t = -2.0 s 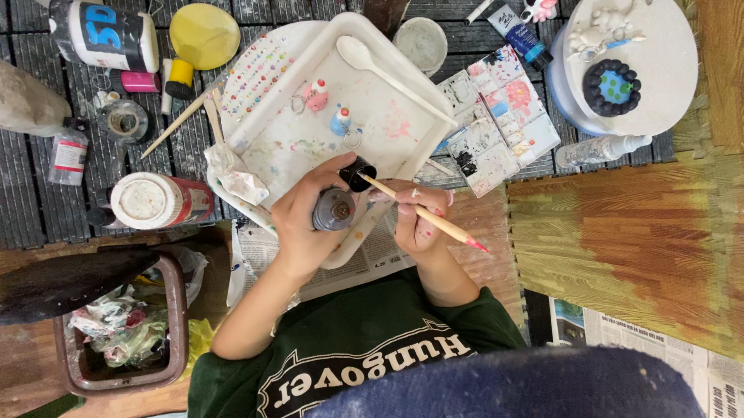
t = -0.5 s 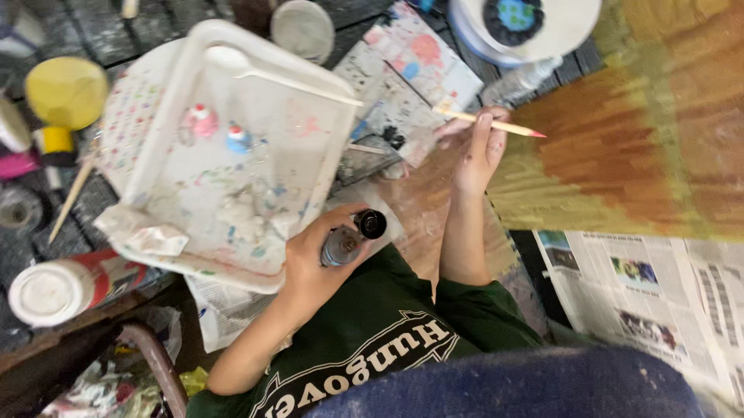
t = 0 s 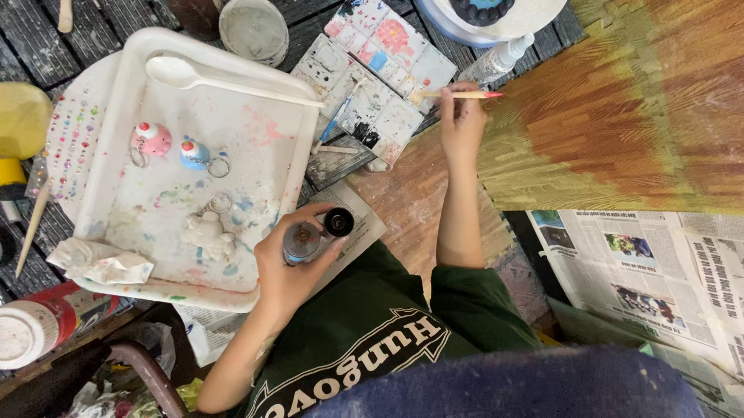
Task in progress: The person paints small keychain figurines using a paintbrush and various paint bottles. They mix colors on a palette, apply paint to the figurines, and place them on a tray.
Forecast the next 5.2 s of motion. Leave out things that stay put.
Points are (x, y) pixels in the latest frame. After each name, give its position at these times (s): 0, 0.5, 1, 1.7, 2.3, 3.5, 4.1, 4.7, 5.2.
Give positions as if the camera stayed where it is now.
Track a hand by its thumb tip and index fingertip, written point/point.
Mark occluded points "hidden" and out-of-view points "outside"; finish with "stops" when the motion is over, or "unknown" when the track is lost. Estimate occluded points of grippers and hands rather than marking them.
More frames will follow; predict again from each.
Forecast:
wooden paintbrush with red end: (460, 95) (451, 90) (458, 86) (458, 92) (459, 97) (451, 130) (457, 116) (424, 211) (395, 228)
black paint tube cap: (338, 222) (333, 223) (332, 223) (333, 222) (333, 224) (332, 223) (330, 225) (322, 215) (319, 215)
left hand: (342, 239)/(319, 225) (338, 240)/(313, 228) (337, 240)/(312, 227) (337, 240)/(313, 227) (338, 240)/(313, 228) (336, 240)/(311, 226) (336, 241)/(312, 228) (323, 229)/(296, 221) (321, 228)/(296, 225)
right hand: (446, 89)/(448, 92) (434, 88)/(436, 90) (443, 83)/(445, 88) (439, 90)/(440, 95) (446, 93)/(449, 94) (441, 125)/(439, 120) (452, 110)/(445, 112) (406, 204)/(405, 197) (366, 227)/(374, 210)

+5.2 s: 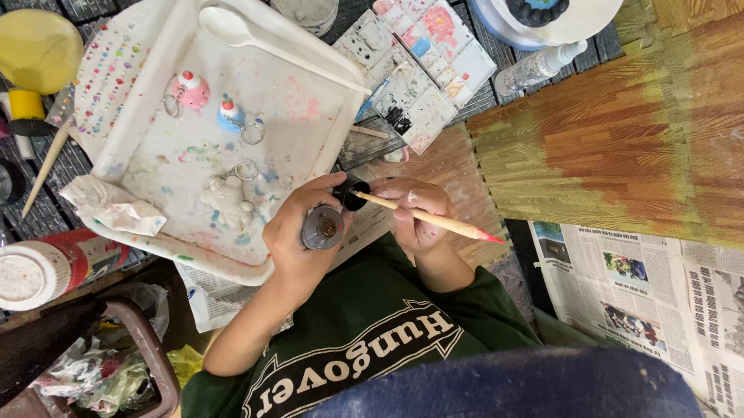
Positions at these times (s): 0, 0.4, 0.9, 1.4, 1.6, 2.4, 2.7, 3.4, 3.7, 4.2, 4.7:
wooden paintbrush with red end: (428, 217) (427, 215) (428, 197) (434, 172) (430, 191) (421, 211) (422, 216) (445, 156) (525, 122) (504, 87) (497, 81)
grey paint tube with blue band: (323, 228) (322, 227) (322, 227) (319, 223) (321, 222) (324, 221) (324, 222) (322, 215) (315, 213) (310, 211) (307, 212)
left hand: (351, 207)/(331, 200) (352, 205)/(331, 198) (352, 206)/(331, 199) (350, 206)/(329, 197) (351, 204)/(329, 195) (350, 203)/(330, 195) (349, 202)/(329, 195) (351, 205)/(330, 192) (348, 207)/(328, 181) (345, 206)/(324, 192) (347, 205)/(324, 193)
right hand: (398, 211)/(408, 196) (395, 206)/(406, 191) (404, 195)/(411, 184) (427, 169)/(423, 168) (414, 183)/(415, 177) (391, 199)/(398, 191) (394, 203)/(402, 192) (438, 151)/(431, 157) (516, 108)/(509, 108) (488, 81)/(489, 86) (476, 77)/(472, 83)

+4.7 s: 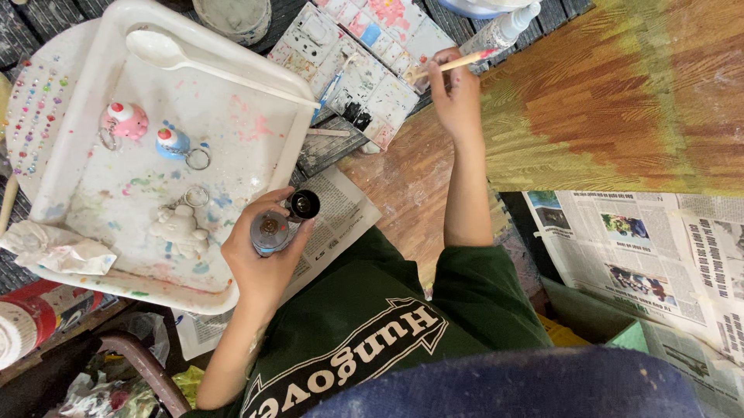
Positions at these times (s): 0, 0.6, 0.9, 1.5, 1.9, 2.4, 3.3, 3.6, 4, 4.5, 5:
wooden paintbrush with red end: (453, 64) (457, 64) (456, 67) (455, 63) (456, 66) (453, 65) (459, 69) (460, 69) (453, 74) (457, 71) (471, 104)
right hand: (432, 63)/(430, 69) (434, 63)/(431, 73) (438, 62)/(435, 68) (438, 60)/(436, 65) (436, 62)/(434, 69) (430, 64)/(426, 72) (440, 65)/(438, 72) (439, 67)/(434, 72) (430, 71)/(429, 76) (437, 64)/(436, 70) (457, 79)/(435, 91)

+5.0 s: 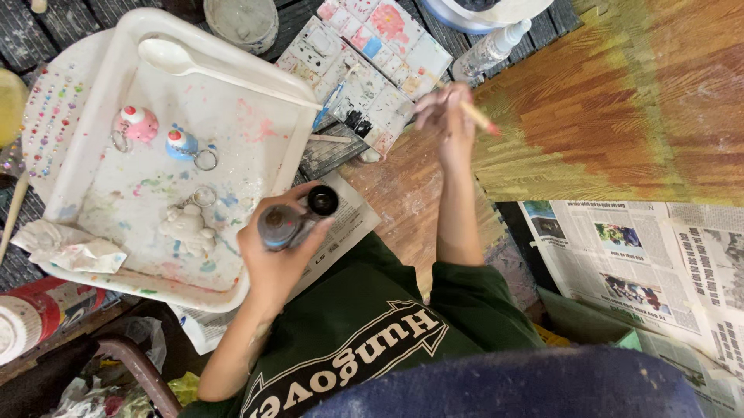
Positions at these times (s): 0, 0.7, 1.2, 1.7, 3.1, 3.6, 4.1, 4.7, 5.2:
wooden paintbrush with red end: (471, 111) (386, 163) (410, 170) (384, 166) outside outside (24, 92) (244, 98) (459, 89)
grey paint tube with blue band: (279, 225) (309, 205) (335, 196) (322, 248) outside outside hidden hidden outside
black paint tube cap: (322, 201) (338, 178) (359, 182) (350, 212) hidden hidden hidden hidden outside
small yellow paint jar: hidden outside outside outside outside outside outside outside (328, 226)
black paint jar lid: hidden outside outside outside outside outside outside (149, 207) (307, 225)
left hand: (327, 221)/(301, 208) (342, 198)/(322, 176) (345, 208)/(329, 172) (359, 237)/(362, 218) outside outside (9, 224)/outside outside (325, 236)/(301, 208)
right hand: (457, 88)/(436, 99) (363, 183)/(363, 156) (366, 194)/(402, 174) (374, 190)/(374, 175) outside outside outside/(15, 114) (247, 60)/(244, 104) (462, 78)/(451, 90)

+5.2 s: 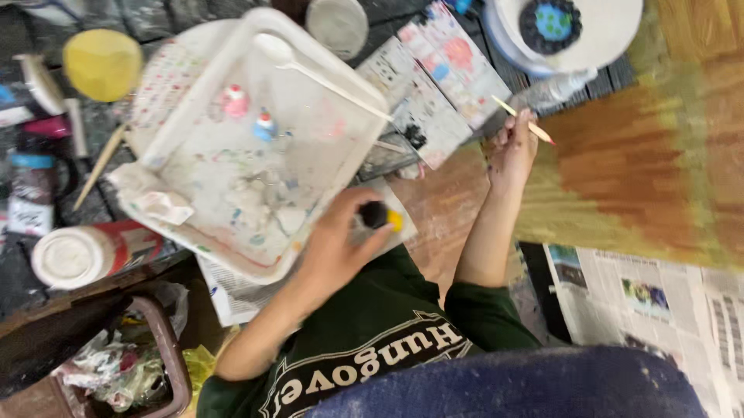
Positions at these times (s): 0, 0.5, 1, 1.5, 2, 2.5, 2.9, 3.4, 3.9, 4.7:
wooden paintbrush with red end: (523, 121) (512, 125) (511, 129) (506, 138) (533, 143) (445, 169) (439, 172) (452, 169) (477, 154) (434, 170)
small yellow paint jar: (392, 219) (419, 219) (418, 218) (413, 212) (401, 199) (406, 191) (402, 207) (403, 211) (406, 209) (425, 220)
black paint jar lid: (373, 215) (408, 206) (406, 205) (402, 200) (392, 184) (423, 185) (418, 198) (417, 198) (451, 179) (422, 186)
left hand: (389, 228)/(375, 197) (420, 217)/(412, 195) (418, 217)/(411, 194) (413, 213)/(409, 187) (405, 197)/(395, 163) (416, 204)/(414, 175) (415, 218)/(406, 209) (410, 213)/(411, 229) (405, 206)/(415, 228) (420, 229)/(432, 205)
right hand: (528, 111)/(514, 121) (518, 119)/(515, 122) (508, 127)/(511, 129) (499, 140)/(497, 139) (534, 146)/(517, 138) (418, 186)/(441, 171) (413, 210)/(443, 191) (428, 213)/(450, 182) (463, 188)/(476, 164) (442, 179)/(427, 169)

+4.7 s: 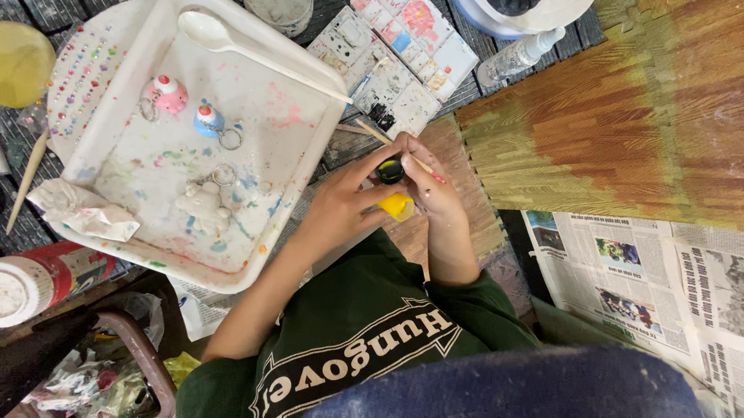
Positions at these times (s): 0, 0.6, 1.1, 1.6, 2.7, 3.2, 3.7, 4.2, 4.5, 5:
wooden paintbrush with red end: (401, 151) (467, 195) (443, 196) (444, 191) (450, 181) (444, 181) (468, 154) (480, 86) (483, 76) (482, 71)
small yellow paint jar: (395, 206) (365, 179) (365, 176) (365, 177) (366, 177) (364, 178) (364, 177) (356, 188) stops
black paint jar lid: (389, 170) (336, 145) (337, 144) (337, 143) (339, 143) (339, 143) (338, 144) (330, 152) stops
left hand: (391, 216)/(400, 190) (367, 179)/(366, 154) (365, 179)/(366, 151) (366, 181)/(367, 151) (365, 182)/(368, 151) (365, 180)/(368, 152) (363, 179)/(366, 151) (351, 188)/(358, 160) stops
right hand: (409, 160)/(393, 150) (461, 199)/(458, 183) (435, 200)/(425, 186) (437, 195)/(427, 183) (444, 177)/(434, 174) (439, 182)/(429, 175) (478, 151)/(466, 149) (474, 83)/(470, 80) (474, 74)/(472, 73) (471, 68)/(466, 71)

